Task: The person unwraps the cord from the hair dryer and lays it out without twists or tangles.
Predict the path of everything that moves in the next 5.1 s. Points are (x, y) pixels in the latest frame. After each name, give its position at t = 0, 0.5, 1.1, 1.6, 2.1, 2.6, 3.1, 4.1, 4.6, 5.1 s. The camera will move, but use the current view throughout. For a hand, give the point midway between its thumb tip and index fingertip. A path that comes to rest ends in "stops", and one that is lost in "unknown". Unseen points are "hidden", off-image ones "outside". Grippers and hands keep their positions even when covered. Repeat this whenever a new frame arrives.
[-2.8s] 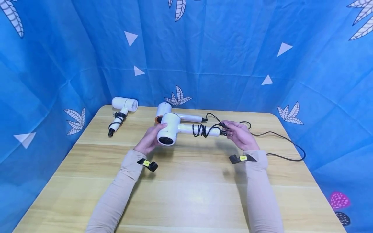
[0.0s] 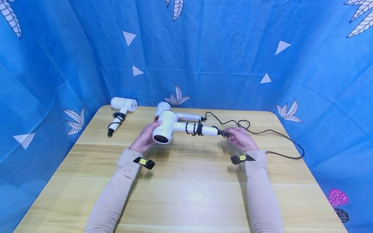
right hand: (223, 131) (228, 122) (228, 121) (224, 127) (220, 133) (218, 137) (220, 135) (233, 119) (234, 116) (231, 124)

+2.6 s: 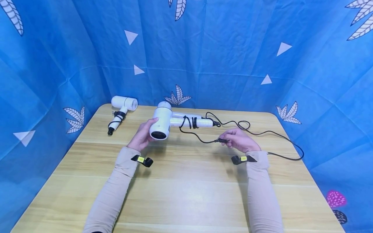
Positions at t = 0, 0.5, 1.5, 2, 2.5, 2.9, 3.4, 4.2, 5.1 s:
right hand: (218, 138) (221, 135) (233, 120) (235, 117) (232, 125) (229, 132) (226, 138) (227, 134) (238, 119)

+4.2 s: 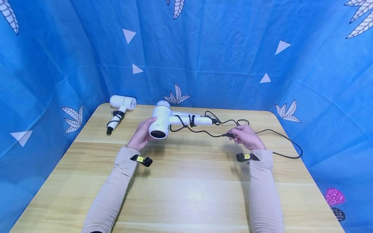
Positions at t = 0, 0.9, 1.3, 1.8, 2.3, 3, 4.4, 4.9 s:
right hand: (226, 133) (236, 118) (238, 112) (241, 108) (242, 112) (234, 128) (245, 115) (248, 106)

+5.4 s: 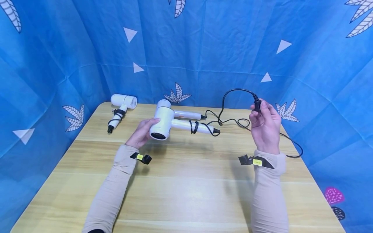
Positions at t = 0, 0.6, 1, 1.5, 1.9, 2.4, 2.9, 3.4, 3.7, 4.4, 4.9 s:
white hair dryer with black cord: (171, 123) (167, 121) (164, 119) (162, 117) (161, 116) (162, 115) (162, 115) (162, 116) (163, 117) (168, 122) (168, 123)
left hand: (157, 121) (154, 120) (150, 119) (147, 117) (147, 116) (147, 114) (147, 114) (147, 114) (148, 115) (153, 120) (155, 121)
right hand: (260, 101) (268, 105) (274, 112) (287, 119) (279, 122) (268, 119) (263, 116) (263, 116) (265, 113) (274, 101) (285, 99)

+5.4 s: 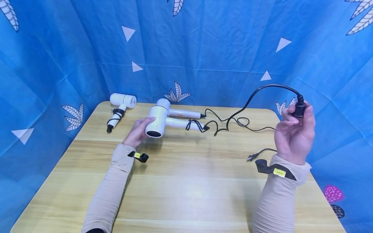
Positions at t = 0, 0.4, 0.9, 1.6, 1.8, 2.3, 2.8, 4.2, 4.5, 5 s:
white hair dryer with black cord: (166, 121) (163, 118) (160, 116) (158, 114) (159, 114) (160, 115) (162, 116) (162, 120) (161, 119) (158, 115)
left hand: (152, 119) (148, 117) (146, 115) (144, 113) (144, 113) (145, 113) (146, 114) (148, 117) (148, 117) (143, 114)
right hand: (305, 105) (315, 113) (320, 116) (311, 114) (299, 110) (283, 103) (285, 99) (337, 108) (349, 114) (342, 115)

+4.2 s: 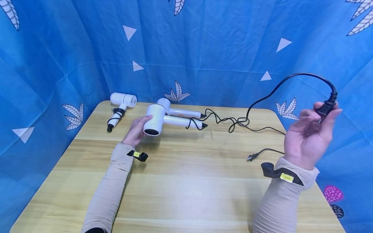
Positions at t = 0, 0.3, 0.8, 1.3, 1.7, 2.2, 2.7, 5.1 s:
white hair dryer with black cord: (163, 119) (162, 118) (159, 115) (157, 114) (158, 114) (159, 114) (161, 120) (152, 127)
left hand: (149, 117) (148, 116) (144, 114) (142, 113) (142, 113) (143, 112) (145, 116) (139, 122)
right hand: (337, 108) (350, 114) (343, 115) (356, 122) (356, 122) (318, 103) (322, 101) unknown

